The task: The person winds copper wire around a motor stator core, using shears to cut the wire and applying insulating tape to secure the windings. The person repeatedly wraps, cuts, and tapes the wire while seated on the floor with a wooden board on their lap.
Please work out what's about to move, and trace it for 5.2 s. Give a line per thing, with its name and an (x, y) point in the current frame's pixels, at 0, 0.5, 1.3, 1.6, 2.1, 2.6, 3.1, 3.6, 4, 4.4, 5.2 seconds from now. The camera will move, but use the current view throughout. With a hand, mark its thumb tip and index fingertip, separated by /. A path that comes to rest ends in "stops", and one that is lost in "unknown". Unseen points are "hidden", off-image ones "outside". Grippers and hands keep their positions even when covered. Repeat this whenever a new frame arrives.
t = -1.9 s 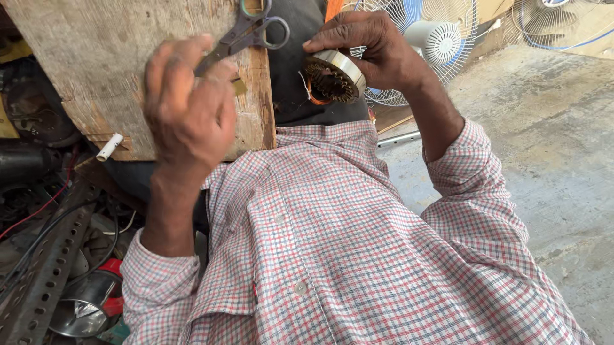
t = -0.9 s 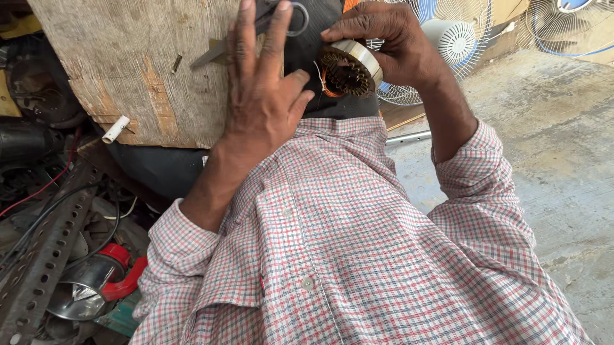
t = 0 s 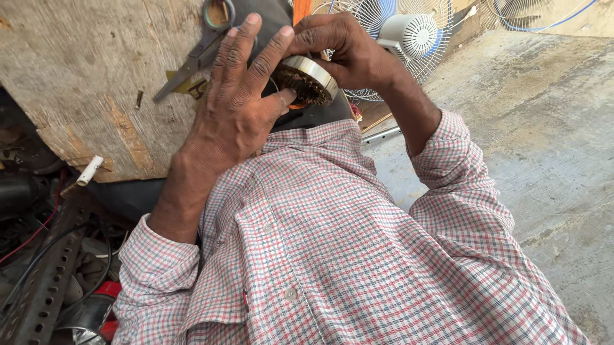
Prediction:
round metal stator core: (305, 81) (306, 79) (299, 82) (300, 82) (297, 82) (301, 76) (302, 73) (304, 72) (302, 67) (329, 54) (313, 91)
copper wire coil: (302, 11) (301, 24) (296, 31) (294, 37) (293, 42) (293, 42) (293, 40) (289, 32) (294, 24) outside outside
purple-handled scissors: (197, 59) (197, 59) (197, 59) (184, 34) (141, 76) stops
left hand: (287, 100)/(281, 100) (290, 98)/(278, 97) (264, 97)/(262, 82) (197, 51)/(193, 42) (280, 89)/(271, 88) (280, 82)/(260, 89) (288, 92)/(267, 93) (290, 95)/(274, 90) (284, 77)/(274, 78) (293, 97)/(276, 48) (282, 102)/(293, 77)
right hand: (297, 70)/(280, 52) (325, 93)/(338, 69) (294, 113)/(298, 98) (294, 113)/(295, 99) (295, 112)/(300, 98) (291, 101)/(297, 90) (301, 97)/(301, 88) (302, 99)/(297, 88) (302, 101)/(298, 88) (324, 100)/(322, 85) (320, 170)/(346, 89)

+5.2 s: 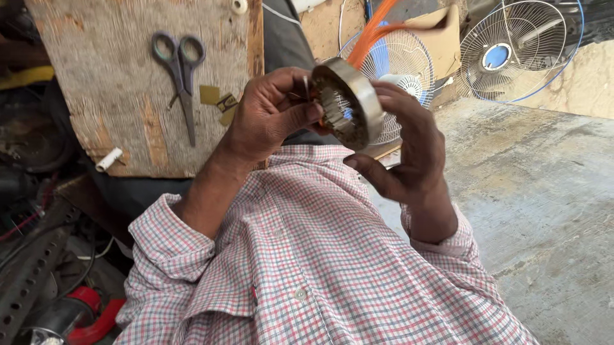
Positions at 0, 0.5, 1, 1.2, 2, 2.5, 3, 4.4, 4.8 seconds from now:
round metal stator core: (347, 103) (355, 155) (338, 159) (305, 133) (315, 167) (326, 189) (281, 193) (272, 230) (268, 233)
copper wire coil: (389, 29) (340, 63) (392, 58) (361, 65) (379, 94) (357, 113) (366, 114) (332, 130) (322, 130)
left hand: (317, 111)/(326, 94) (310, 161)/(317, 125) (299, 159)/(311, 126) (273, 138)/(290, 113) (279, 168)/(295, 139) (284, 184)/(299, 156) (265, 182)/(284, 162) (266, 213)/(281, 195) (261, 216)/(274, 197)
right hand: (350, 166)/(380, 100) (334, 197)/(343, 162) (316, 200)/(316, 166) (319, 191)/(318, 150) (313, 180)/(324, 158) (317, 201)/(316, 180) (325, 167)/(304, 136) (322, 184)/(301, 167) (299, 230)/(288, 215)

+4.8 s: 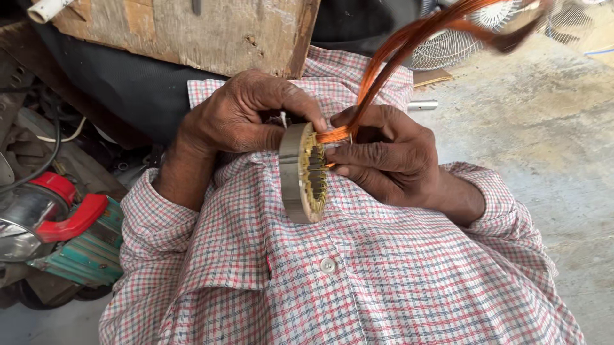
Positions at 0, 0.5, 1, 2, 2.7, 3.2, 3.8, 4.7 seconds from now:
round metal stator core: (303, 172) (297, 166) (296, 164) (301, 169) (319, 158) (329, 136) (368, 76) (351, 82)
copper wire coil: (422, 43) (373, 57) (379, 55) (400, 74) (487, 106) (445, 139) (489, 33) (485, 37)
left hand: (296, 147)/(320, 127) (294, 141)/(315, 123) (298, 140)/(314, 122) (302, 151)/(322, 126) (315, 141)/(339, 120) (318, 139)/(335, 104) (347, 128)/(360, 104) (350, 132)/(340, 113)
right hand: (343, 177)/(334, 156) (341, 177)/(335, 153) (339, 178)/(334, 151) (358, 173)/(351, 157) (402, 134)/(375, 116) (372, 147)/(351, 141) (410, 91)/(385, 79) (432, 52)/(400, 67)

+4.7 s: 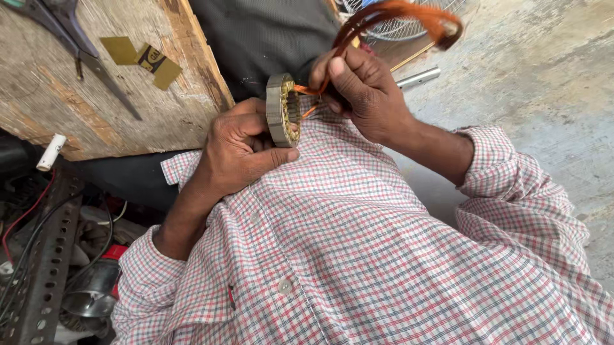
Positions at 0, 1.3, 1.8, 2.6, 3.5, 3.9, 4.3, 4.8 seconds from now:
round metal stator core: (283, 110) (286, 112) (278, 112) (285, 118) (271, 122) (278, 122) stops
copper wire coil: (384, 29) (348, 115) (336, 102) (345, 112) (331, 117) (337, 110) (338, 115) (339, 116)
left hand: (295, 155)/(285, 139) (277, 110)/(280, 109) (272, 117)/(273, 117) (274, 125)/(266, 126) (261, 132)/(253, 131) (260, 132)/(257, 131) (259, 121)/(262, 117) (265, 123)/(268, 104)
right hand: (336, 63)/(319, 83) (299, 125)/(300, 108) (304, 131)/(304, 111) (299, 141)/(309, 122) (298, 137)/(303, 130) (293, 138)/(302, 123) (297, 132)/(309, 120) (291, 132)/(294, 116)

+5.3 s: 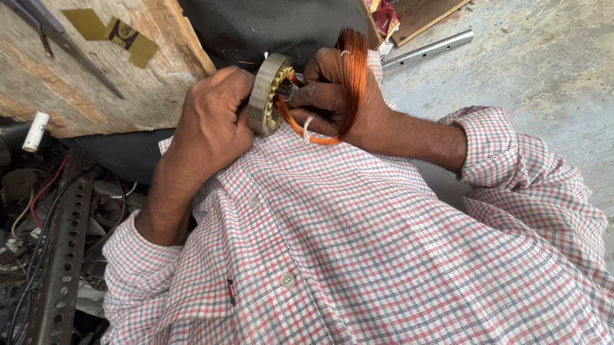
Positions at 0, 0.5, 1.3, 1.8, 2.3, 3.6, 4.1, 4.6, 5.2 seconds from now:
round metal stator core: (271, 93) (277, 91) (287, 74) (302, 51) (312, 41) (213, 87) stops
copper wire coil: (336, 90) (335, 90) (338, 78) (353, 63) (362, 57) (227, 96) stops
purple-handled scissors: (56, 34) (56, 34) (56, 34) (56, 34) outside (37, 58) (37, 60) (46, 51) (65, 20)
yellow insulation paper with printed logo: (131, 41) (131, 41) (131, 41) (131, 41) (131, 41) outside outside outside outside
left hand: (254, 101)/(249, 101) (259, 96)/(260, 95) (285, 73)/(277, 69) (298, 55)/(293, 46) (302, 44)/(303, 31) outside outside outside outside
right hand: (292, 122)/(297, 100) (305, 110)/(303, 101) (377, 77)/(368, 73) (153, 5)/outside outside (152, 110)/(31, 25) (158, 115)/(69, 47) (157, 104)/(75, 46) (161, 76)/(93, 16)

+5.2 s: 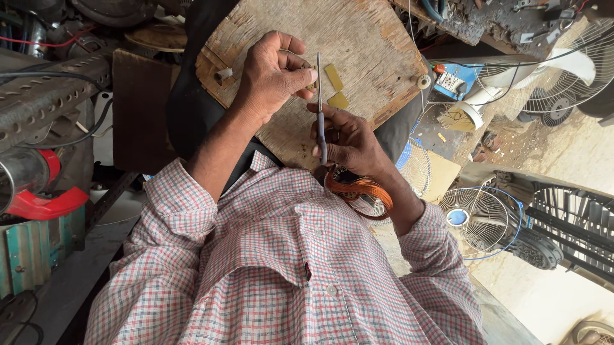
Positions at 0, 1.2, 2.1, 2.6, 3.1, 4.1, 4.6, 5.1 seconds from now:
purple-handled scissors: (320, 107) (317, 107) (316, 111) (325, 105) (335, 104) (339, 96) (363, 96) (366, 98)
yellow insulation paper with printed logo: (311, 84) (317, 63) (312, 62) (311, 51) (318, 52) (319, 54) hidden hidden
left hand: (312, 69)/(302, 47) (304, 54)/(289, 30) (315, 57)/(313, 42) (310, 30)/(317, 25) (315, 47)/(316, 30) (325, 61)/(317, 34) (310, 81)/(314, 71) (304, 92)/(319, 82)
right hand: (314, 153)/(309, 108) (313, 155)/(305, 102) (310, 151)/(303, 105) (317, 146)/(312, 96) (327, 146)/(322, 95) (324, 137)/(329, 87) (357, 110)/(359, 100) (349, 107)/(352, 90)

